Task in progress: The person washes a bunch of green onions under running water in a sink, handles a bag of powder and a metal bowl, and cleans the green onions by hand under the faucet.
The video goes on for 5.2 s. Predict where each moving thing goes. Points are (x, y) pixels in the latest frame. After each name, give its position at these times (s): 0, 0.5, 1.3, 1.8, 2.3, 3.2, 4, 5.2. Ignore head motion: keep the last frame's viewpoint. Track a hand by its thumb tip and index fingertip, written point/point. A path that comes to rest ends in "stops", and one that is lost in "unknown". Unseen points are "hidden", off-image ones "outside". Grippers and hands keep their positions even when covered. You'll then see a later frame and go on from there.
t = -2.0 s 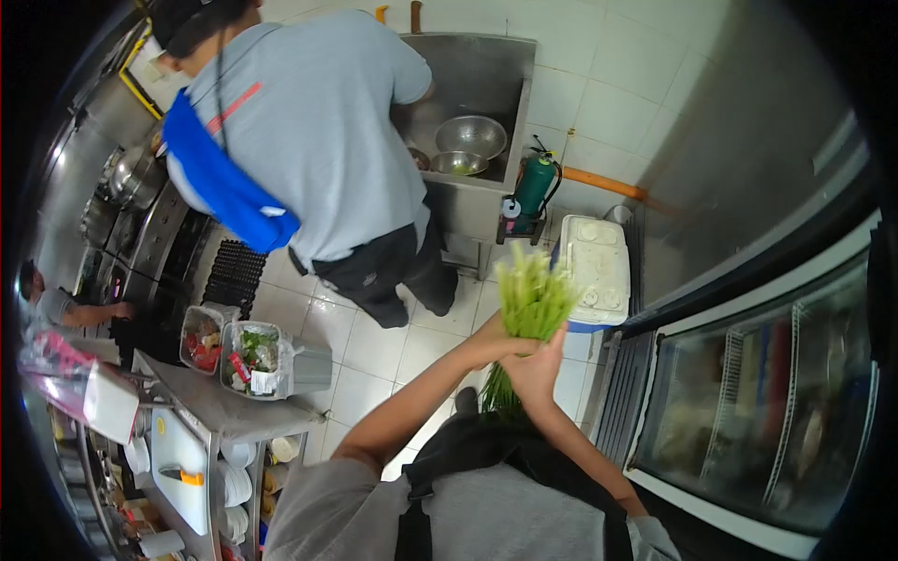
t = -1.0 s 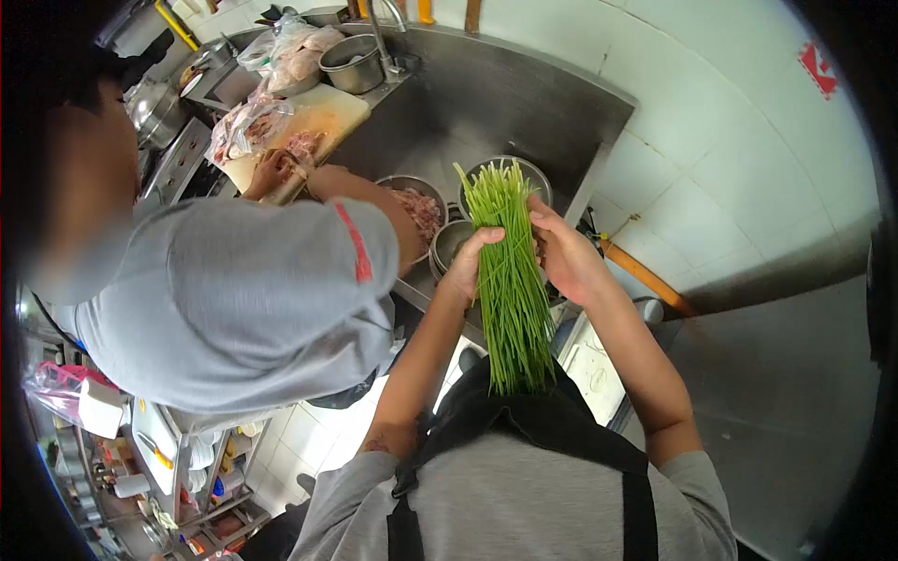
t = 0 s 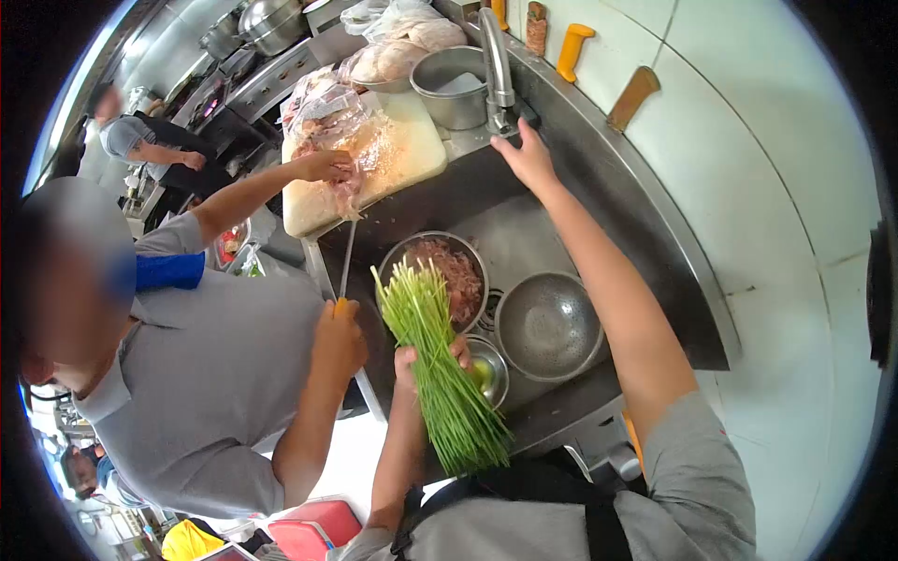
bunch of green onions: (438, 365) (428, 333) (430, 330) (424, 330) (418, 344) (421, 336) (432, 344) (425, 344)
perforated steel colander: (549, 325) (549, 325) (543, 330) (509, 208) (515, 260) (524, 263) (518, 230) (515, 232)
left hand: (414, 353)/(447, 302) (407, 323)/(438, 281) (413, 322)/(445, 282) (408, 328)/(446, 287) (397, 345)/(438, 300) (402, 335)/(430, 288) (417, 350)/(440, 314) (415, 354)/(445, 321)
right hand: (496, 136)/(521, 119) (492, 188)/(488, 185) (542, 287)/(536, 273) (552, 191)/(552, 176) (557, 288)/(560, 281) (561, 250)/(560, 230) (499, 244)/(492, 227) (518, 231)/(517, 210)

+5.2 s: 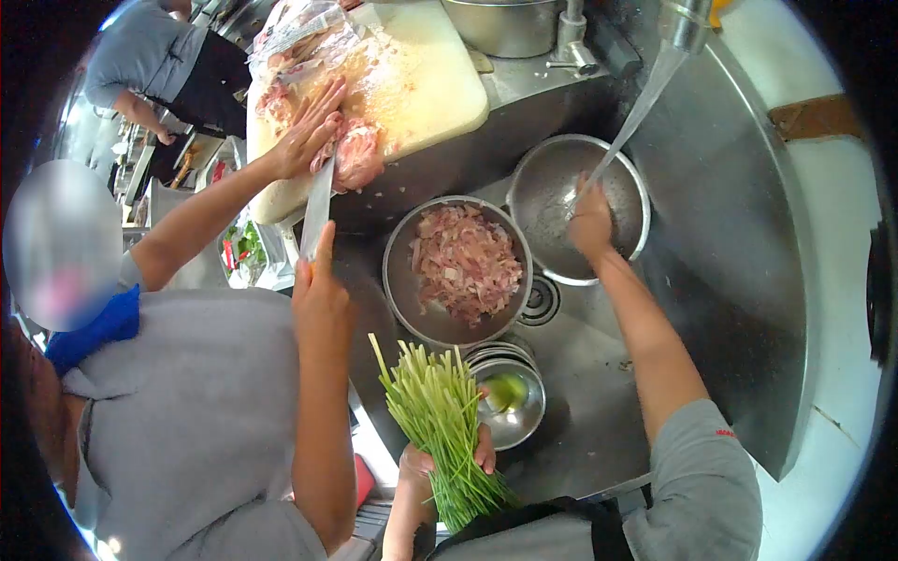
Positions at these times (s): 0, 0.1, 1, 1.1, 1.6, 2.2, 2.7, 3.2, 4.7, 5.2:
bunch of green onions: (445, 435) (446, 432) (449, 433) (444, 434) (439, 483) (401, 510) (403, 542) (405, 526) (544, 345) (527, 356)
perforated steel colander: (578, 209) (580, 210) (579, 212) (581, 215) (577, 208) (631, 258) (541, 211) (663, 364) (576, 222) (576, 222)
left hand: (429, 462)/(476, 385) (435, 457)/(478, 385) (432, 457)/(479, 380) (429, 460)/(477, 380) (418, 497)/(465, 408) (386, 516)/(434, 441) (387, 544)/(453, 469) (389, 519)/(429, 439) (539, 313)/(567, 303) (517, 331)/(549, 317)
right hand: (581, 206)/(584, 177) (573, 209)/(577, 181) (555, 202)/(548, 203) (568, 186)/(564, 197) (606, 255)/(614, 254) (689, 312)/(713, 280) (583, 277)/(578, 267) (731, 390)/(749, 366) (609, 290)/(589, 281) (526, 308)/(517, 294)

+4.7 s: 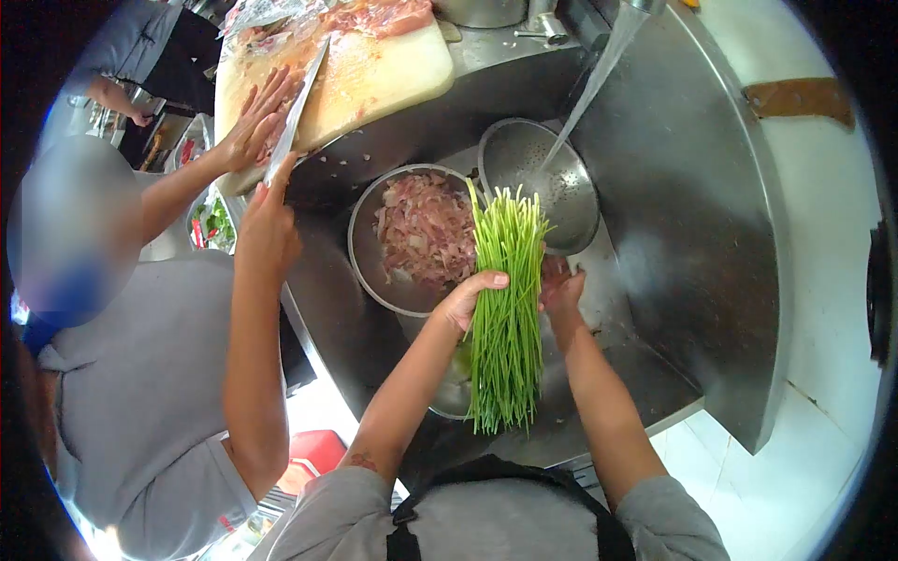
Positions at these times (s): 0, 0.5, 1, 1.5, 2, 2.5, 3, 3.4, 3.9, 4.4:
bunch of green onions: (507, 309) (490, 320) (528, 260) (552, 247) (557, 268) (553, 280) (565, 276) (587, 263) (556, 190) (549, 206)
perforated steel colander: (540, 185) (540, 185) (538, 190) (540, 186) (543, 214) (555, 240) (551, 239) (540, 242) (526, 176) (535, 177)
left hand: (501, 277)/(531, 269) (479, 295)/(512, 282) (532, 218)/(549, 223) (565, 204)/(572, 214) (575, 221)/(572, 228) (561, 146)/(566, 165) (565, 143)/(550, 140) (469, 243)/(468, 226) (474, 202)/(463, 193) (474, 198)/(436, 171)
right hand: (576, 259)/(556, 249) (491, 275)/(482, 262) (564, 246)/(559, 243) (568, 241)/(558, 241) (572, 268)/(563, 264) (556, 289)/(543, 289) (576, 280)/(564, 277) (616, 244)/(613, 238) (603, 163)/(603, 158) (533, 135)/(520, 130)

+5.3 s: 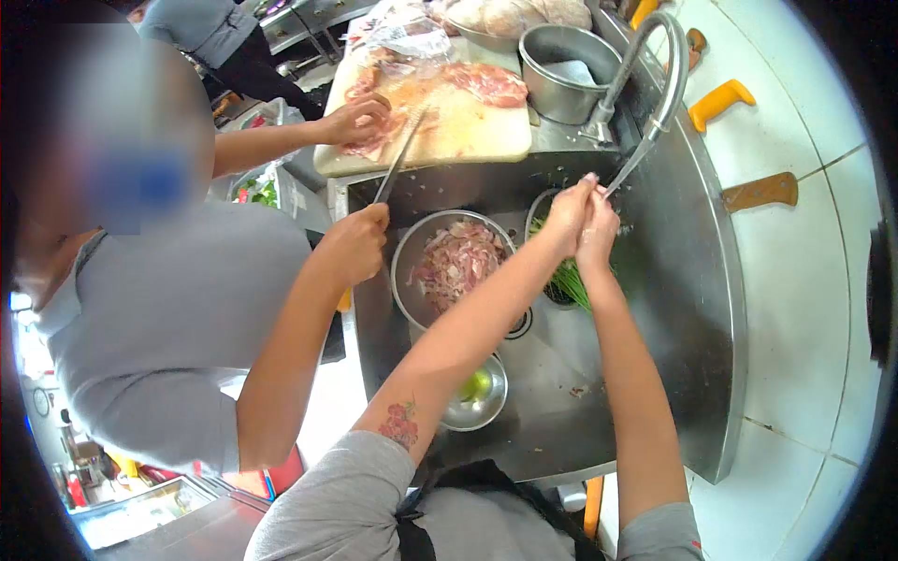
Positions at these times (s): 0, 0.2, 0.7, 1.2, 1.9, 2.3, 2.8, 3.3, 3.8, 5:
small deep steel pot: hidden hidden hidden hidden hidden hidden hidden (475, 185) (436, 199) (149, 194)
left hand: (590, 178)/(602, 196) (580, 236)/(599, 235) (540, 379)/(545, 356) (235, 451)/(232, 452) (157, 392)/(164, 402) (174, 306)/(172, 297) (202, 264)/(198, 233) (234, 216)/(241, 209) (241, 206)/(250, 200) (142, 262)/(145, 251)
right hand: (586, 194)/(585, 189) (600, 246)/(594, 237) (553, 333)/(545, 342) (452, 434)/(449, 426) (197, 309)/(208, 317) (173, 237)/(179, 227) (252, 172)/(264, 160) (462, 194)/(478, 192) (418, 208)/(427, 208) (151, 214)/(151, 209)

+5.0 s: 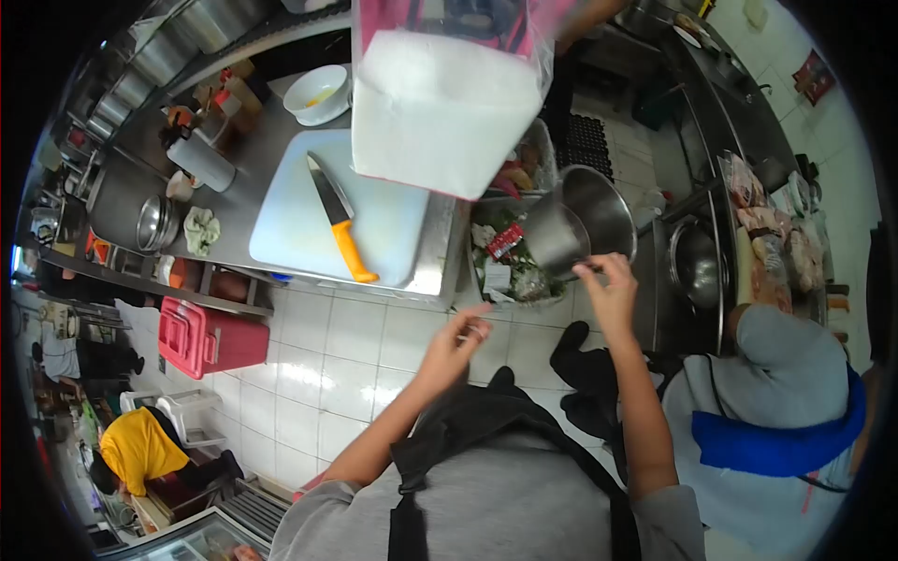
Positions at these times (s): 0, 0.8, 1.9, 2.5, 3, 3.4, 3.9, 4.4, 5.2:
small deep steel pot: (579, 224) (433, 286) (295, 297) (309, 318) (311, 315) (294, 304) (289, 242) (286, 221) (285, 224)
pink and clear plastic bag of napkins: (449, 91) (449, 91) (449, 91) (498, 50) (462, 47) (478, 45) (489, 52) stops
white paper napkin: hidden hidden hidden hidden hidden (371, 59) outside hidden (275, 221)
left hand: (484, 333)/(486, 308) (404, 350)/(414, 340) (292, 345)/(302, 331) (312, 367)/(315, 350) (310, 356)/(314, 344) (292, 348)/(296, 336) (271, 284)/(288, 279) (247, 254)/(240, 274) (272, 343)/(248, 338)
right hand: (581, 269)/(588, 263) (684, 271)/(692, 222) unknown

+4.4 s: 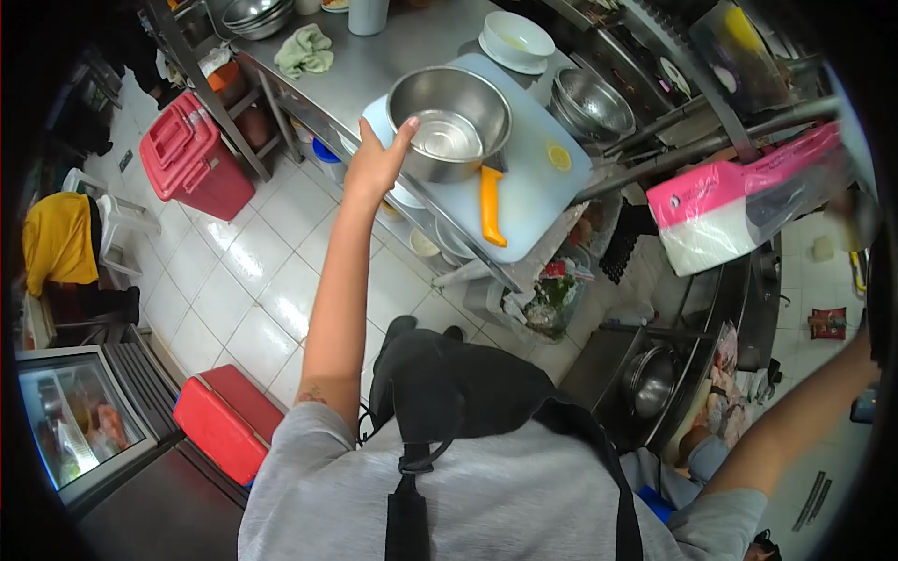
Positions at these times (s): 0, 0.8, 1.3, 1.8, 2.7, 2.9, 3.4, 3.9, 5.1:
small deep steel pot: (448, 123) (445, 125) (445, 125) (445, 125) (431, 94) (397, 65) (352, 49) (428, 31) (374, 72)
white paper napkin: hidden (442, 115) (440, 114) (426, 127) (444, 94) (414, 57) (362, 52) hidden hidden
left hand: (416, 125)/(359, 130) (347, 231)/(312, 205) (374, 242)/(365, 212) (359, 236)/(360, 214) (383, 102)/(394, 132) (357, 77)/(368, 106) (354, 53)/(361, 70) (461, 212)/(458, 192) (437, 281)/(436, 253)

